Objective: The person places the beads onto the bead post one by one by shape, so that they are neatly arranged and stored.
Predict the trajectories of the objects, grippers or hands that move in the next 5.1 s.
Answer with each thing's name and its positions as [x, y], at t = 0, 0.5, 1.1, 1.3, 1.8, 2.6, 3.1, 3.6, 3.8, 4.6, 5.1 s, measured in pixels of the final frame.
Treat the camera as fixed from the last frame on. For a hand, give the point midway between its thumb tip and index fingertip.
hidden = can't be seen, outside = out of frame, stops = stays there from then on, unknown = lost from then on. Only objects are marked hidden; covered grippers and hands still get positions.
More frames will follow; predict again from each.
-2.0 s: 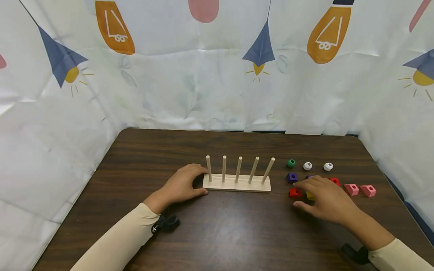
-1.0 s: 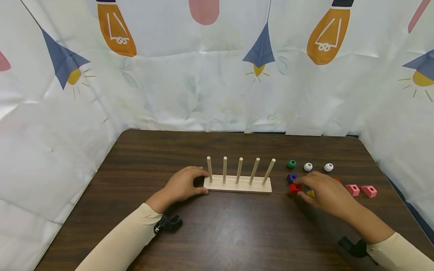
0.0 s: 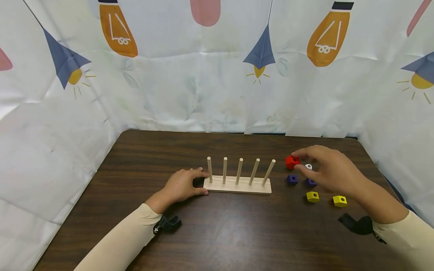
red block bead: [292, 162] [286, 156] [269, 154] [264, 153] [255, 154] [240, 155] [231, 156] [223, 153] [219, 153] [211, 154] [208, 155]
right hand: [291, 165] [285, 159] [266, 156] [261, 155] [251, 155] [236, 156] [227, 157] [217, 155] [213, 155] [204, 157] [201, 158]

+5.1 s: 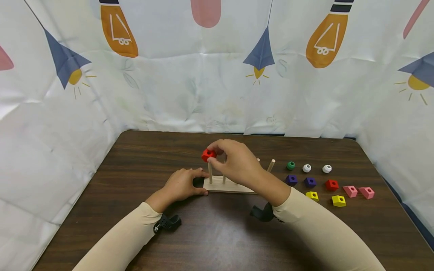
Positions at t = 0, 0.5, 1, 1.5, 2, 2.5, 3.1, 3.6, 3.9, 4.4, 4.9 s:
red block bead: [208, 155] [208, 158] [209, 162] [210, 171] [210, 176] [210, 178] stops
right hand: [201, 158] [201, 160] [206, 157] [207, 164] [206, 170] [207, 172] [211, 177] [226, 187] [245, 189] [283, 188] [306, 192]

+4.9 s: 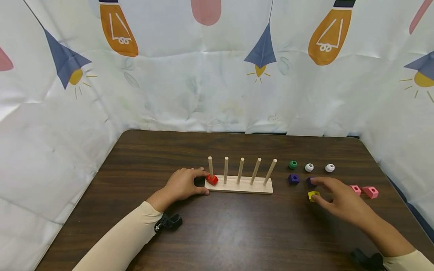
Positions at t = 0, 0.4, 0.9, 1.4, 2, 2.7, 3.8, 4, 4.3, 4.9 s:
yellow block bead: [313, 196] [313, 196] [312, 197] [306, 189] [300, 174] [292, 159] [269, 154] [265, 154] [259, 154] [247, 155]
right hand: [308, 191] [309, 199] [308, 201] [303, 192] [298, 177] [290, 163] [266, 157] [262, 157] [255, 157] [244, 157]

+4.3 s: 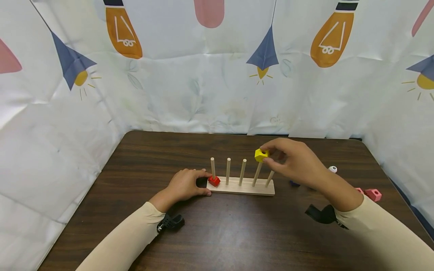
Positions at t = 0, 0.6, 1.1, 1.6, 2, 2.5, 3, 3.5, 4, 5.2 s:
yellow block bead: [261, 155] [250, 156] [241, 156] [232, 156] [227, 155] [217, 154] [211, 156] [211, 160] [213, 165] [213, 175]
right hand: [257, 158] [246, 158] [235, 159] [227, 158] [221, 157] [210, 157] [205, 158] [203, 162] [206, 159] [210, 167]

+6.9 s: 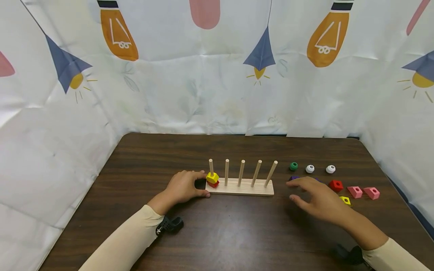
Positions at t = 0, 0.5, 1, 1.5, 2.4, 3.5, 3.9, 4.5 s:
yellow block bead: [346, 200] [346, 200] [342, 201] [339, 200] [307, 188] [293, 163] [288, 159] [279, 156]
right hand: [284, 194] [315, 195] [335, 202] [333, 204] [304, 192] [290, 167] [285, 163] [276, 160]

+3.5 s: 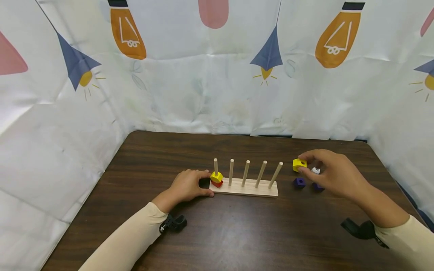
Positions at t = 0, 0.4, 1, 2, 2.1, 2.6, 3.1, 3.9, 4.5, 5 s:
yellow block bead: [299, 165] [294, 161] [285, 157] [263, 158] [260, 158] [250, 157] [241, 157] [228, 156] [217, 155] [214, 158]
right hand: [296, 169] [291, 164] [282, 161] [257, 160] [255, 160] [244, 159] [235, 158] [221, 158] [210, 156] [205, 160]

